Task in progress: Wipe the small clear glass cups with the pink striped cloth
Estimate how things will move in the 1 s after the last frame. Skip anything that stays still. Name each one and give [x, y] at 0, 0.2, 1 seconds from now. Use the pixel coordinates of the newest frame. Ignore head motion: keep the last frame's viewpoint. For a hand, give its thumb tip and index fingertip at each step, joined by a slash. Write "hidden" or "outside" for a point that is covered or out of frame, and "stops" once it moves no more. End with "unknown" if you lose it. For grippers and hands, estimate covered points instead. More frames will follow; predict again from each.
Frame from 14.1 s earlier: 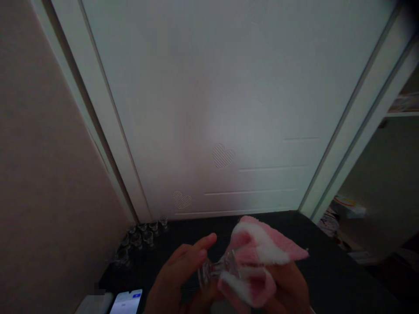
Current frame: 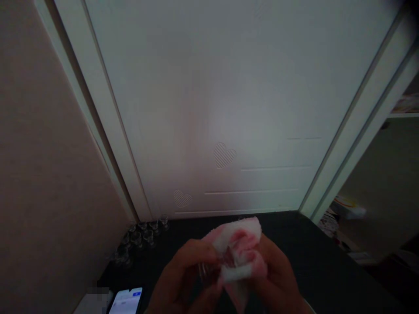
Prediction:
small clear glass cup: [219, 264] [213, 248] [218, 239]
pink and white striped cloth: [240, 251] [235, 242] [238, 239]
left hand: [217, 285]/[218, 261] [212, 291]/[208, 258] [215, 256]/[222, 252]
right hand: [237, 265]/[226, 272] [228, 266]/[220, 265] [225, 254]/[217, 256]

